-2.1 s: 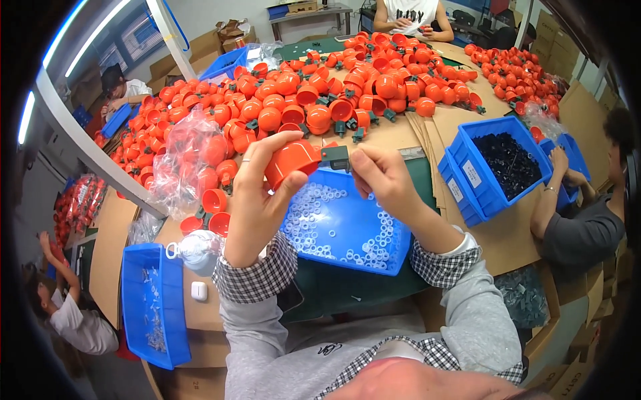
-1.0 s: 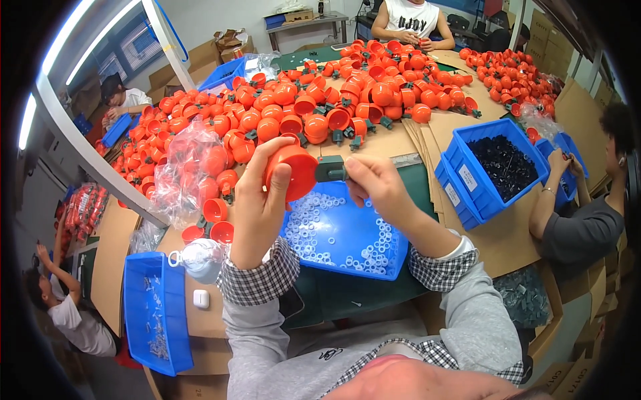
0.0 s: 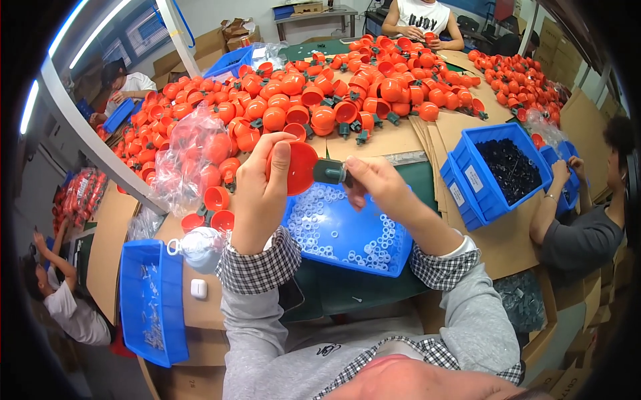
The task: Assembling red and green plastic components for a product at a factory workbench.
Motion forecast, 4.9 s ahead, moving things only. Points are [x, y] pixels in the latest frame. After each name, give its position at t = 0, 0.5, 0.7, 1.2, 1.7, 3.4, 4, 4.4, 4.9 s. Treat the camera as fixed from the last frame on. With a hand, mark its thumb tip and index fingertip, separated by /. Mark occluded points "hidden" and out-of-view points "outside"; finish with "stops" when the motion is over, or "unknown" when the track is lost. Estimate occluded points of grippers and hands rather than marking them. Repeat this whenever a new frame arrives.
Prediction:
red cup with green valve: [306, 168] [306, 169] [295, 168] [293, 168] [296, 167] hidden hidden hidden hidden
red cup with green valve: [366, 124] [366, 124] [366, 124] [366, 124] [366, 124] [366, 124] [357, 122] [298, 170] [273, 163]
left hand: [279, 138]/[293, 143] [278, 140]/[290, 152] [269, 140]/[283, 157] [268, 140]/[283, 163] [270, 140]/[284, 158] [280, 159]/[281, 158] [278, 166]/[275, 160] [315, 164]/[304, 140] [276, 143]/[273, 142]
right hand: [349, 161]/[351, 182] [348, 165]/[345, 179] [342, 171]/[345, 169] [338, 174]/[345, 174] [337, 177]/[346, 172] [444, 87]/[443, 93] [361, 138]/[364, 132] [317, 135]/[308, 172] [347, 214]/[343, 211]

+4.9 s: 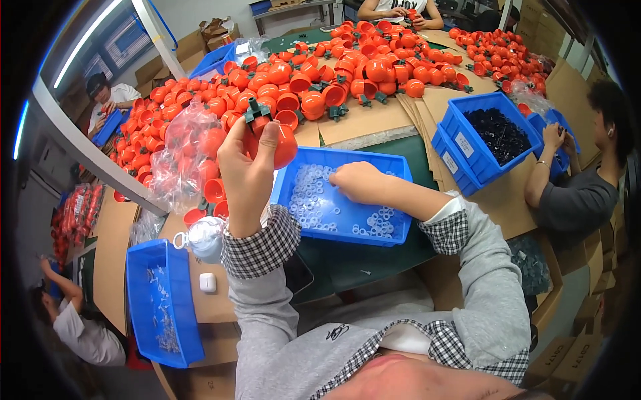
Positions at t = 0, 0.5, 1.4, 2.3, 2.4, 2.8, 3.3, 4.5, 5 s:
red cup with green valve: [274, 139] [275, 141] [326, 158] [320, 174] [323, 167] [332, 157] [330, 157] [333, 153] [336, 153]
small translucent white washer: hidden hidden [323, 130] [314, 145] [308, 131] hidden hidden [350, 144] hidden
left hand: [275, 123]/[271, 123] [263, 116]/[268, 109] [314, 134]/[318, 145] [300, 131]/[314, 151] [317, 134]/[314, 138] [318, 137]/[308, 133] [316, 134]/[309, 118] [345, 151]/[345, 140] [346, 163]/[335, 146]
right hand: [345, 191]/[341, 190] [322, 204]/[319, 201] [327, 121]/[321, 123] [365, 120]/[358, 128] [400, 114]/[394, 119] [475, 122]/[474, 116] [481, 117]/[482, 111] [365, 139]/[352, 130] [354, 151]/[349, 141]

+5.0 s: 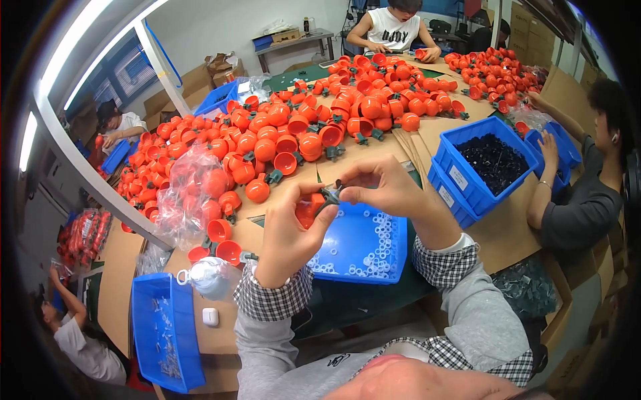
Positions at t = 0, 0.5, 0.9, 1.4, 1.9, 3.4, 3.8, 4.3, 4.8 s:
red cup with green valve: [312, 208] [308, 207] [283, 198] [299, 205] [299, 166] [295, 189] [313, 211] [301, 182] [307, 212]
small black wing nut: [340, 186] [334, 186] [336, 182] [345, 188] [349, 166] [355, 186] [359, 175] [360, 168] [357, 181]
left hand: [334, 209]/[323, 193] [331, 207]/[313, 194] [329, 206]/[325, 191] [269, 176]/[273, 180] [286, 188]/[278, 160] [263, 180]/[273, 165] [299, 239]/[298, 209] [267, 207]/[280, 192] [277, 196]/[289, 184]
right hand: [342, 197]/[338, 186] [335, 195]/[335, 185] [333, 193]/[336, 190] [341, 192]/[345, 180] [352, 163]/[352, 171] [348, 192]/[351, 183] [360, 169]/[359, 177] [364, 167]/[363, 172] [351, 188]/[351, 173]

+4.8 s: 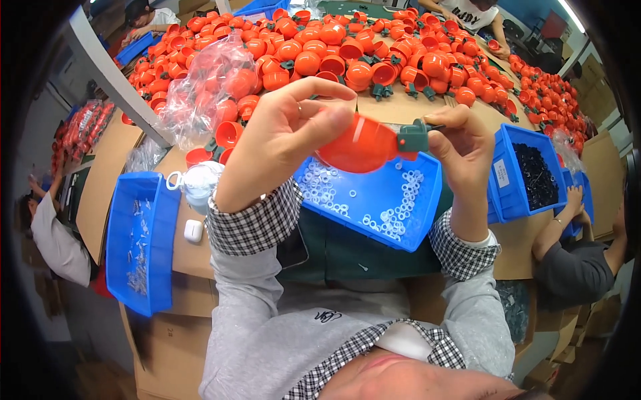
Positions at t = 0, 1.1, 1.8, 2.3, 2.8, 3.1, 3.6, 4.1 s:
red cup with green valve: [367, 141] [367, 132] [403, 109] [442, 86] [411, 98] [382, 100] [400, 106] [391, 149]
small black wing nut: [433, 130] [427, 115] hidden hidden hidden [444, 127] [462, 122] [446, 128]
left hand: [345, 106]/[355, 99] [329, 101]/[348, 70] [378, 169]/[384, 82] [361, 282]/[364, 272] [341, 139]/[352, 140] [328, 64]/[368, 104] [352, 106]/[374, 65] [367, 204]/[395, 131]
right hand: [424, 135]/[428, 119] [426, 119]/[423, 117] [468, 108]/[455, 118] [517, 113]/[495, 102] [481, 112]/[472, 108] [445, 131]/[450, 120] [457, 125]/[456, 122] [451, 128]/[447, 136]

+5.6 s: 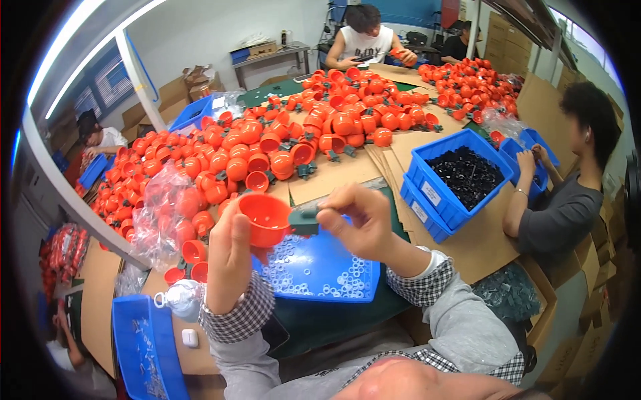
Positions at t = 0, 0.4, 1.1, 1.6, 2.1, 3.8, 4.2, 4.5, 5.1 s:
red cup with green valve: [273, 220] [279, 211] [285, 212] [281, 227] [266, 233] [276, 225] [278, 216] [268, 216] [269, 218]
small black wing nut: hidden hidden hidden [331, 210] [318, 222] hidden [334, 215] [321, 208] [321, 210]
small translucent white washer: hidden hidden hidden hidden [309, 223] hidden [324, 213] [313, 209] [313, 210]
left hand: [243, 214]/[266, 213] [256, 230]/[253, 190] [254, 215]/[275, 204] [259, 214]/[269, 191] [224, 204]/[259, 205] [234, 216]/[249, 198] [272, 217]/[260, 186] [252, 208]/[250, 187] [246, 208]/[249, 188]
right hand: [320, 217]/[327, 213] [333, 200]/[336, 201] [329, 217]/[337, 213] [327, 217]/[326, 198] [315, 229]/[316, 214] [326, 198]/[331, 217] [328, 194]/[336, 229] [311, 220]/[320, 203] [311, 222]/[319, 192]

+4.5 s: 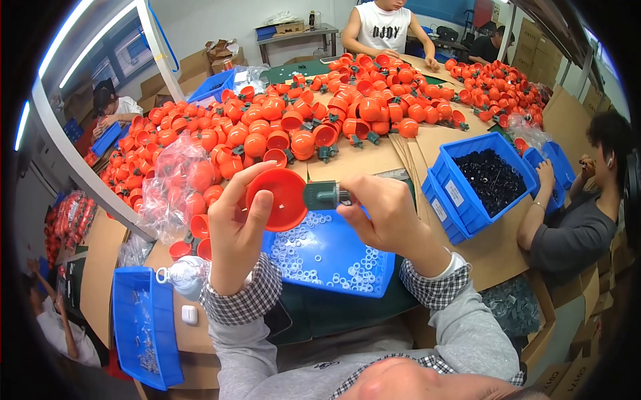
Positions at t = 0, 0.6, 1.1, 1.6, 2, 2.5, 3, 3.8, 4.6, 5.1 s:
red cup with green valve: [287, 198] [288, 200] [294, 199] [327, 230] hidden hidden hidden hidden hidden hidden
red cup with green valve: [325, 137] [325, 137] [325, 137] [325, 137] [325, 137] [325, 137] [301, 144] [281, 201] [271, 203] [290, 213]
left hand: [271, 188]/[270, 164] [264, 188]/[269, 165] [273, 188]/[276, 168] [308, 210]/[309, 198] [298, 219]/[293, 196] [295, 224]/[289, 199] [282, 225]/[274, 200] [259, 173]/[275, 173] [272, 168]/[278, 161] [309, 188]/[301, 183]
right hand: [333, 208]/[345, 189] [334, 209]/[345, 178] [342, 199]/[352, 203] [365, 220]/[371, 238] [524, 108]/[507, 112] [375, 210]/[376, 208] [310, 152]/[293, 136] [282, 245]/[288, 180] [333, 258]/[322, 256] [331, 245]/[322, 239]

